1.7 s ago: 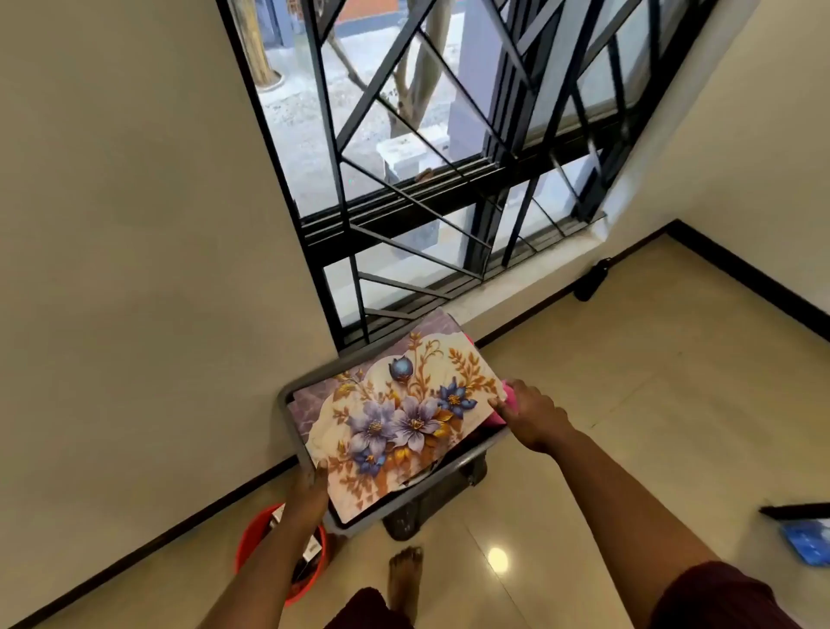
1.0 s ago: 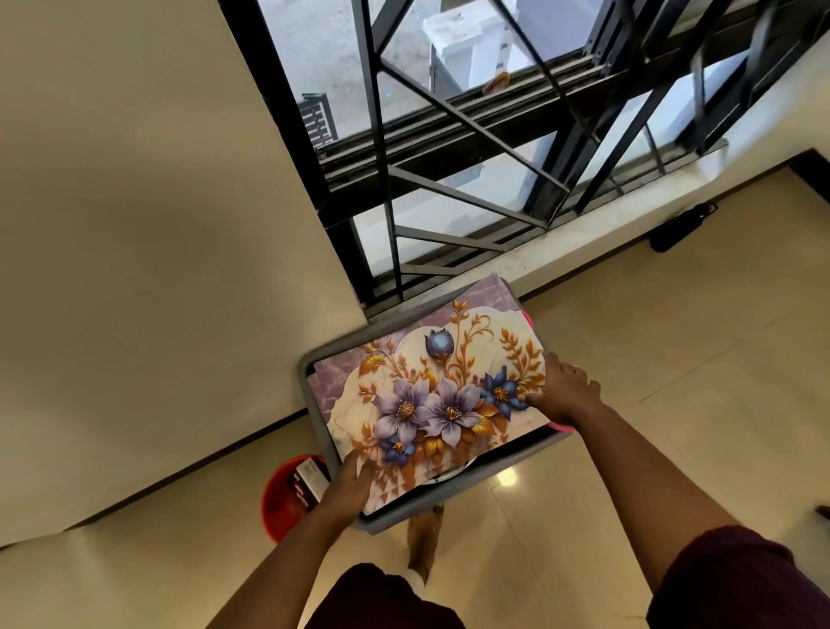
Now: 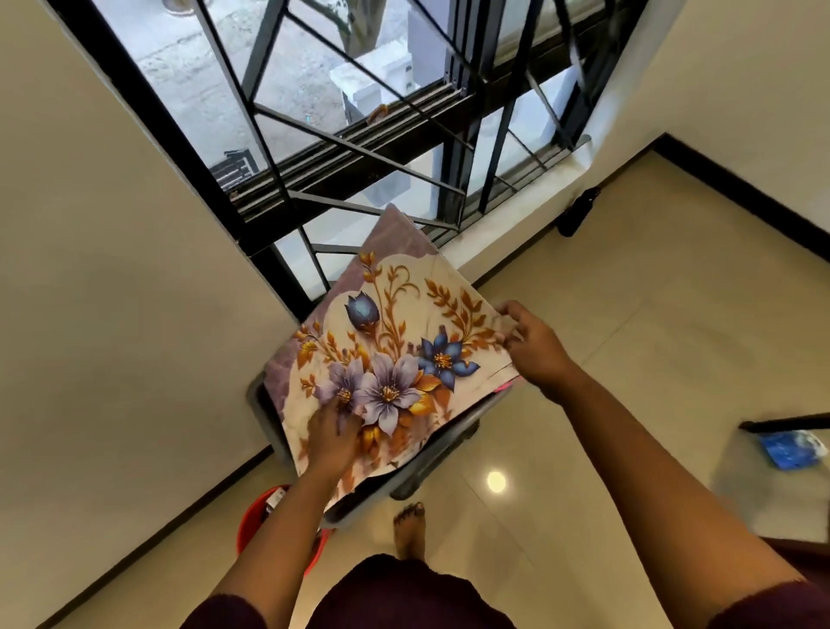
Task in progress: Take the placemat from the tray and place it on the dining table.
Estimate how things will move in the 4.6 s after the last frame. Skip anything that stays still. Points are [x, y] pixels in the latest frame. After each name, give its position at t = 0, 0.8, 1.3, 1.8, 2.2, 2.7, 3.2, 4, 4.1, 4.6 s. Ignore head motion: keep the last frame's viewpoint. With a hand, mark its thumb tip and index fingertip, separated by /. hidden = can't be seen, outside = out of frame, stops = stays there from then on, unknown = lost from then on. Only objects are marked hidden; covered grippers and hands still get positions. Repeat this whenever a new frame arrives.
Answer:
floral placemat: [383, 359] [783, 544] outside hidden hidden hidden hidden hidden hidden hidden
left hand: [359, 409]/[339, 397] [473, 443]/[461, 404] [761, 572]/[748, 513] outside outside outside outside outside outside outside
right hand: [506, 336]/[492, 322] outside outside outside unknown

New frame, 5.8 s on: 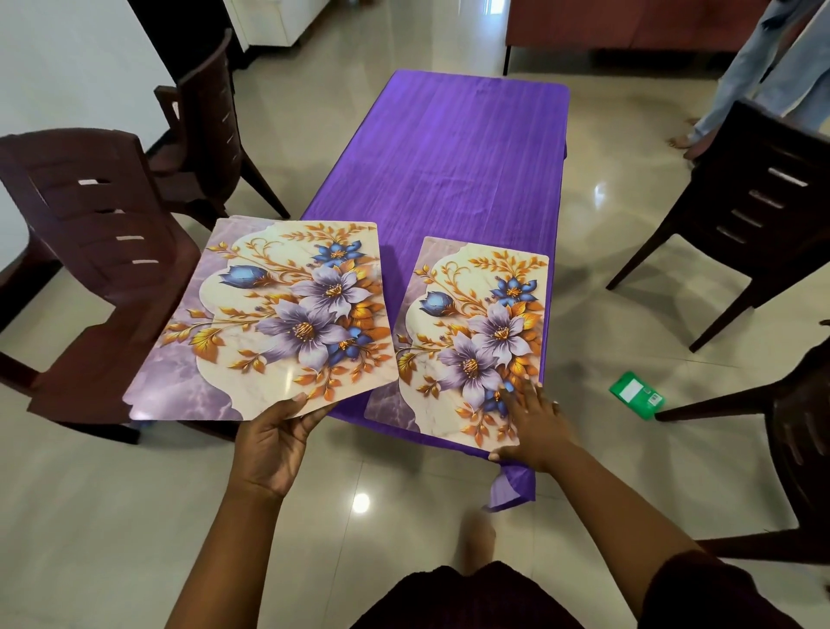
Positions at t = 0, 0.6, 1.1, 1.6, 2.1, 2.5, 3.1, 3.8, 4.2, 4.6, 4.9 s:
floral placemat: [464, 340] [470, 342] [469, 341] [445, 362] stops
floral placemat: [276, 318] [265, 339] [250, 350] [343, 347] [497, 315] [593, 280] [597, 193] [589, 110] [566, 80] [540, 65] [525, 62]
left hand: [300, 396]/[279, 365] [284, 434]/[267, 394] [267, 449]/[254, 409] [338, 449]/[336, 415] [480, 407]/[484, 375] [617, 347]/[579, 337] [611, 230]/[585, 233] [592, 121]/[559, 142] [569, 95]/[536, 109] [540, 84]/[520, 103] [525, 95]/[508, 109]
right hand: [489, 454]/[505, 383] [495, 459]/[507, 385] [492, 457]/[505, 384] [481, 401]/[492, 381] [588, 342]/[587, 335] [657, 297]/[655, 290] [677, 180]/[681, 170] [624, 64]/[622, 67] [588, 52]/[585, 54] [551, 35]/[540, 37] [539, 34]/[531, 32]

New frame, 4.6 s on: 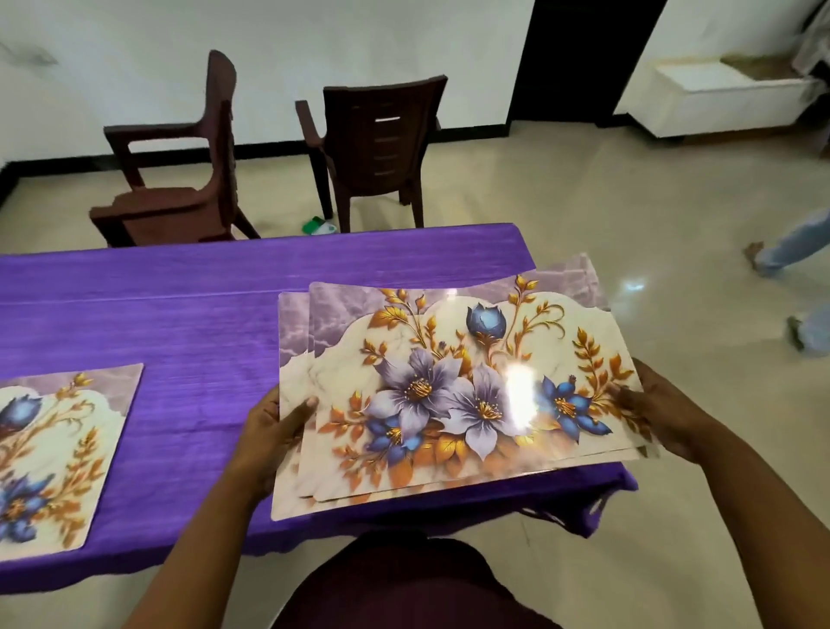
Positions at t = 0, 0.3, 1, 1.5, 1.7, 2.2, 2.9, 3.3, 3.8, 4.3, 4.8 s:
floral placemat: [293, 402] [297, 391] [367, 410] [362, 419] [364, 420] [355, 416] [351, 419] [354, 420] [353, 424] [343, 419] [346, 424]
floral placemat: [464, 385] [460, 357] [628, 219] [599, 231] [574, 236] [533, 248] [493, 262] [491, 267] [490, 269] stops
left hand: [321, 397]/[320, 384] [311, 384]/[316, 372] [262, 400]/[266, 387] [246, 422]/[221, 414] [297, 426]/[255, 407] [376, 459]/[316, 423] [371, 467]/[313, 427] [372, 469]/[312, 429] [371, 469]/[309, 432] [363, 465]/[304, 428] [363, 473]/[303, 433]
right hand: [608, 378]/[600, 362] [596, 355]/[592, 340] [693, 315]/[710, 290] [675, 321]/[687, 300] [648, 316]/[661, 294] [604, 304]/[612, 286] [565, 305]/[572, 293] [564, 310]/[570, 298] [564, 310]/[569, 298] [563, 308]/[570, 298] [558, 314]/[566, 304]

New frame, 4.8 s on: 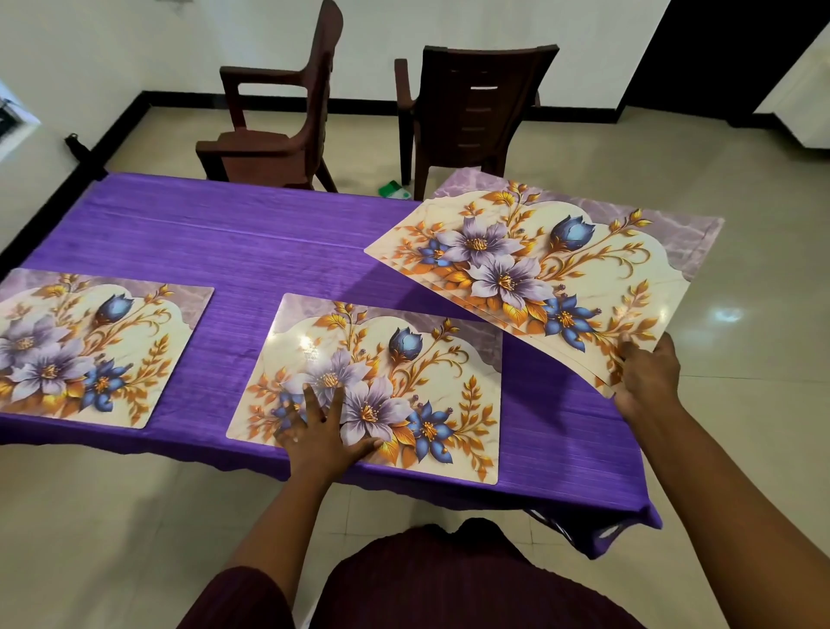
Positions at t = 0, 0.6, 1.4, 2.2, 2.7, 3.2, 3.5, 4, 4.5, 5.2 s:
floral placemat: [375, 386] [374, 388] [417, 263] stops
floral placemat: [549, 272] [533, 269] [523, 262] [723, 285] [757, 221] [713, 125] [660, 105] [583, 97] [466, 110] [476, 181]
left hand: [378, 436]/[333, 384] [379, 436]/[335, 385] [497, 318]/[466, 293] [689, 336]/[671, 303] [705, 252]/[702, 223] [679, 145]/[666, 125] [639, 135]/[628, 111] [587, 107]/[568, 112] [487, 137]/[475, 134] [530, 190]/[548, 195]
right hand: [616, 330]/[628, 321] [607, 325]/[618, 316] [601, 339]/[617, 320] outside [826, 193]/outside [759, 108]/[754, 105] [684, 86]/[679, 82] [577, 72]/[573, 73] [452, 89]/[451, 86] [398, 157]/[399, 164]

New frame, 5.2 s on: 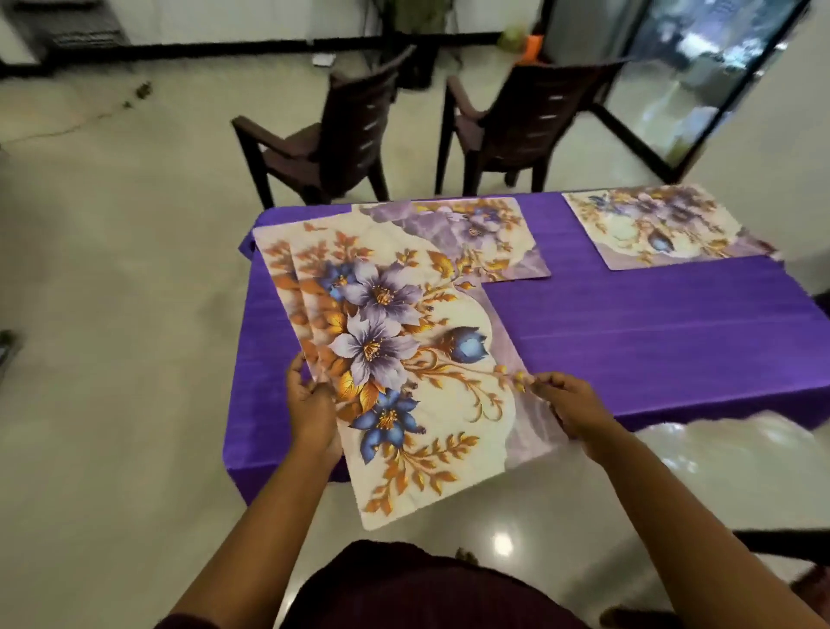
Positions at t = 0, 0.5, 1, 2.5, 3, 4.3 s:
floral placemat: [292, 298] [281, 360] [278, 406] [355, 387] [356, 378] [319, 392]
floral placemat: [409, 357] [442, 348] [425, 364] [570, 243] [556, 255] [542, 333]
left hand: [332, 377]/[310, 355] [390, 403]/[351, 393] [310, 433]/[280, 434] [393, 416]/[325, 394] [395, 413]/[330, 389] [372, 303]/[407, 311]
right hand: [530, 376]/[525, 384] [517, 353]/[529, 323] [504, 343]/[506, 324] [623, 300]/[645, 290] [613, 304]/[633, 294] [636, 362]/[633, 353]

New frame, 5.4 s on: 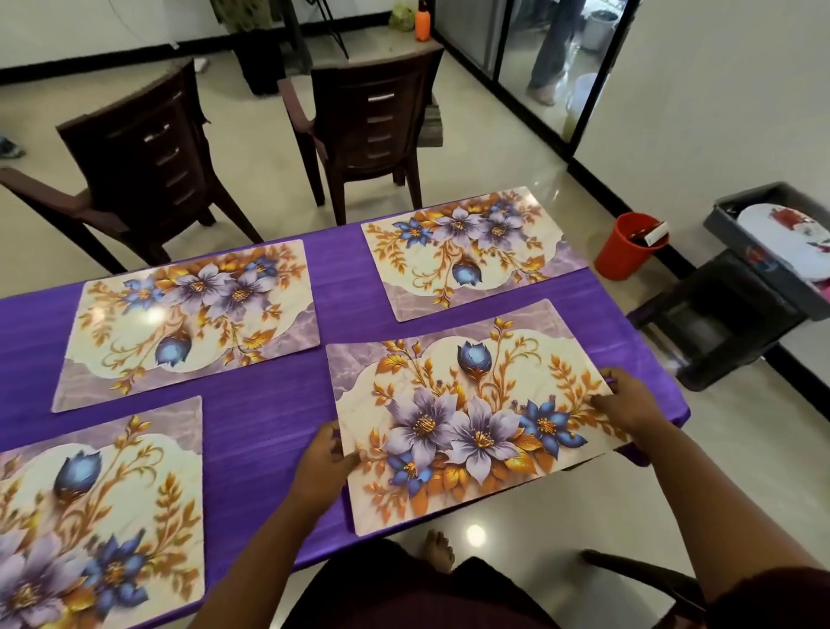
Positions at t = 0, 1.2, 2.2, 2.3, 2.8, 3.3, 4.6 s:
left hand: [361, 454]/[351, 430] [377, 450]/[337, 420] [400, 478]/[359, 408] [399, 478]/[358, 407] [399, 479]/[360, 410] [406, 488]/[360, 415] [559, 455]/[534, 402]
right hand: [588, 394]/[592, 382] [581, 397]/[598, 378] [568, 422]/[584, 374] [570, 422]/[584, 375] [571, 424]/[583, 376] [573, 424]/[584, 375] [654, 518]/[682, 488]

